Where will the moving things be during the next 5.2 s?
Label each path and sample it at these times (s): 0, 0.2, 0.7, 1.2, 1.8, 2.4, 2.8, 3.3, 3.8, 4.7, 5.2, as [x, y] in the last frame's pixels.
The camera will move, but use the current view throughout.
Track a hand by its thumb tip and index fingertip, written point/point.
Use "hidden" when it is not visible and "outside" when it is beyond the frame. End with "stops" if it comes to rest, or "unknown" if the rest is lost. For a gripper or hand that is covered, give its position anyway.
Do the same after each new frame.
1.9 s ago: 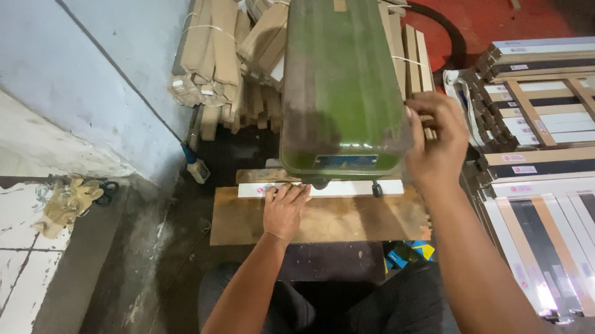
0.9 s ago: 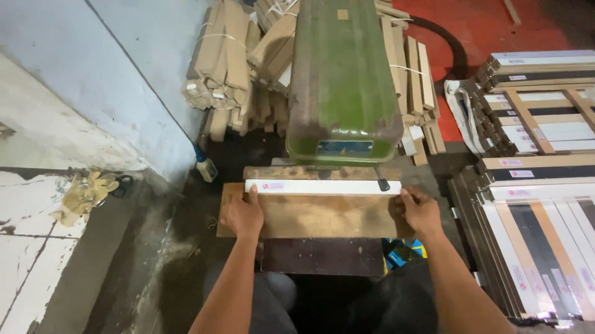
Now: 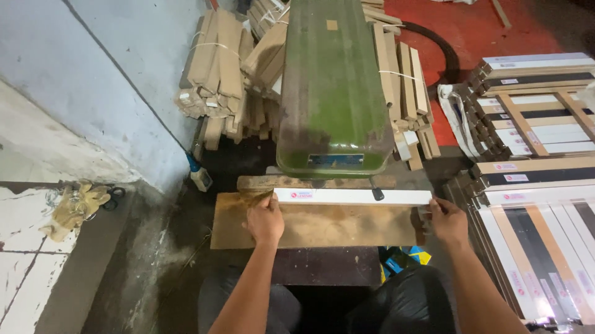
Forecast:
white-faced wooden strips with pink label: [352, 197] [354, 196] [352, 194] [351, 193] [351, 195] [352, 196] [351, 194] [351, 196] [352, 194] [370, 199] [386, 196]
drill press feed handle with black knobs: [377, 192] [377, 192] [377, 192] [386, 186] [393, 157] [387, 178] [386, 177] [396, 153] [390, 174] [376, 196] [376, 196]
left hand: [273, 198]/[276, 199] [272, 197]/[276, 199] [302, 202]/[298, 191] [305, 212]/[305, 194] [306, 214]/[305, 194] [308, 214]/[309, 196] [307, 214]/[309, 197] [307, 213]/[310, 197] [308, 213]/[310, 198] [290, 201]/[291, 203] [305, 198]/[308, 199]
right hand: [432, 203]/[434, 203] [432, 201]/[433, 200] [401, 190]/[400, 201] [356, 165]/[359, 171] [401, 118]/[392, 108] [391, 192]/[386, 180] [388, 190]/[384, 179] [397, 143]/[399, 135] [380, 177]/[379, 157] [455, 203]/[451, 204] [466, 202]/[464, 204]

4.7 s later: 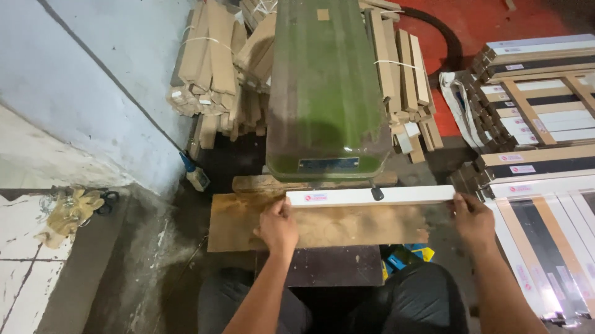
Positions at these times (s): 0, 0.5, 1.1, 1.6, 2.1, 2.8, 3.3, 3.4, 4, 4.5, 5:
white-faced wooden strips with pink label: [370, 196] [387, 193] stops
drill press feed handle with black knobs: [377, 192] [377, 192] [377, 192] [388, 189] [394, 154] [387, 177] [386, 177] [389, 176] [394, 148] [387, 168] [377, 192]
left hand: [287, 201]/[289, 202] [303, 196]/[307, 197] stops
right hand: [459, 197]/[455, 198] [471, 197]/[468, 198] [415, 185]/[408, 189] [362, 165]/[361, 167] [390, 99]/[381, 91] [388, 195]/[386, 177] [388, 193]/[386, 177] [389, 186]/[387, 174] [392, 108]/[389, 108] [380, 168]/[372, 175] [475, 202]/[472, 202]

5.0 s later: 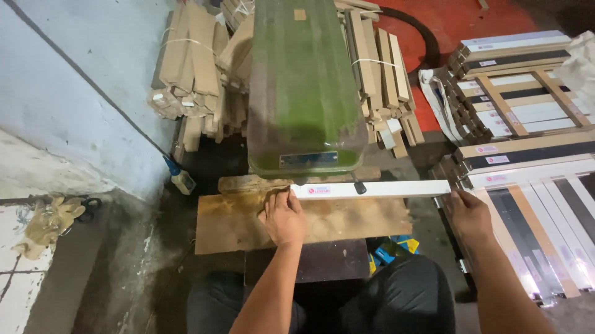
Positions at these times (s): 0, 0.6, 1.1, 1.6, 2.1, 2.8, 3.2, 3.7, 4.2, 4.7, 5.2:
white-faced wooden strips with pink label: [370, 189] [287, 199] [264, 197] stops
drill press feed handle with black knobs: [360, 186] [360, 186] [360, 186] [360, 186] [355, 181] [369, 150] [368, 171] [368, 171] [383, 145] [381, 154] [365, 186]
left hand: [290, 195]/[291, 198] [201, 209]/[204, 210] [180, 207]/[181, 208] [242, 200]/[242, 193] [290, 208]/[291, 191] [291, 208]/[291, 190] [291, 210]/[291, 192] [292, 212]/[292, 193] [293, 208]/[294, 192] [294, 206]/[294, 195] [264, 204]/[261, 198]
right hand: [454, 194]/[452, 194] [367, 203]/[371, 207] [343, 192]/[347, 199] [364, 180]/[361, 190] [350, 169]/[345, 180] [378, 115]/[368, 103] [373, 185]/[367, 173] [372, 184]/[367, 172] [379, 149]/[383, 137] [359, 126]/[363, 111] [345, 200]/[354, 206]

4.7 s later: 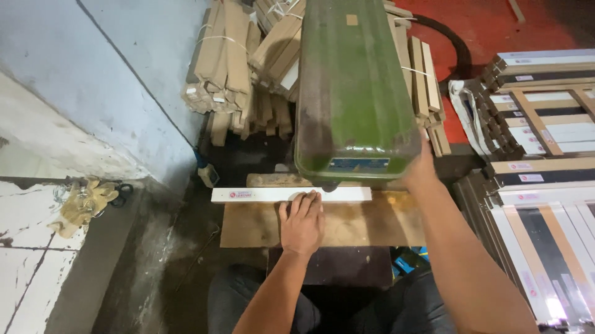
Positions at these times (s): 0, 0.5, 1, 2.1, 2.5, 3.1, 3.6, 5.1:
white-faced wooden strips with pink label: [292, 194] [291, 194] [268, 197] [256, 196] stops
drill press feed handle with black knobs: [416, 162] [391, 193] [391, 193] [391, 195] [403, 190] [411, 160] [405, 179] [387, 189]
left hand: [319, 208]/[320, 197] [290, 203]/[286, 197] [206, 197]/[184, 199] [318, 212]/[315, 196] [314, 212]/[315, 195] stops
right hand: [396, 133]/[400, 117] [369, 206]/[377, 212] [346, 206]/[349, 206] [398, 193]/[386, 213] [373, 159]/[362, 169] [420, 140]/[409, 110] [412, 198]/[404, 182] [383, 187]/[377, 190]

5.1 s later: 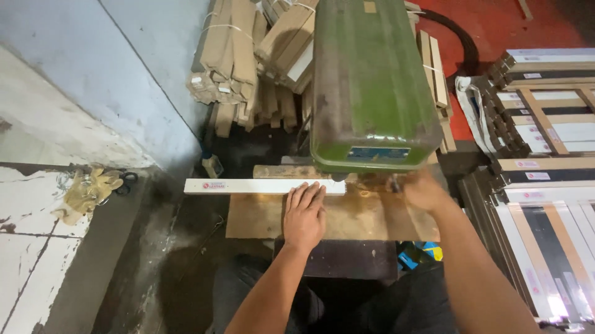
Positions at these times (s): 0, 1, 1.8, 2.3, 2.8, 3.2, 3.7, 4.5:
white-faced wooden strips with pink label: [265, 186] [338, 204] [383, 192] [383, 192] [384, 192] [383, 192] [382, 187] [384, 187]
drill press feed handle with black knobs: [395, 183] [399, 187] [399, 187] [399, 189] [416, 182] [404, 189] [401, 188] [407, 180]
left hand: [320, 205]/[325, 188] [273, 210]/[256, 195] [317, 195]/[314, 181] [315, 197]/[314, 183] [311, 196]/[314, 183] [312, 197]/[314, 183] [315, 192]/[315, 179] [316, 192]/[316, 179]
right hand: [392, 180]/[385, 183] [421, 201]/[425, 205] [465, 196]/[474, 196] [404, 190]/[402, 187] [404, 186]/[402, 185] [414, 188]/[400, 189] [380, 198]/[378, 182] [381, 176]/[384, 188]

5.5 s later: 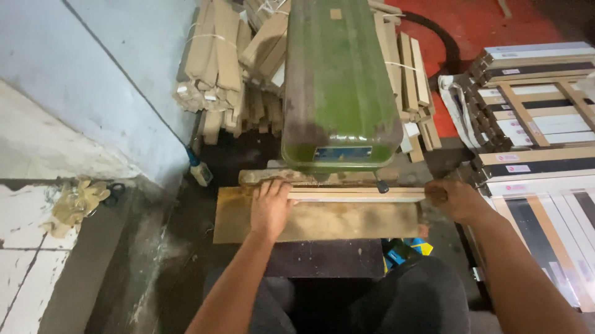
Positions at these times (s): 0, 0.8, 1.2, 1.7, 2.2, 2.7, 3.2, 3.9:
white-faced wooden strips with pink label: [351, 195] [267, 196] [268, 194] stops
drill press feed handle with black knobs: [381, 185] [381, 185] [381, 185] [383, 188] [393, 181] [380, 186] [374, 185] [392, 180]
left hand: [293, 201]/[290, 186] [305, 206]/[305, 183] [314, 198]/[309, 183] [315, 197]/[310, 183] [313, 196]/[310, 183] [310, 193]/[311, 179] stops
right hand: [434, 200]/[426, 188] [335, 203]/[342, 187] [334, 200]/[346, 184] [393, 185]/[383, 193] [377, 178]/[381, 187] [382, 184]/[376, 185] [376, 183]/[373, 187] [377, 181]/[380, 195]

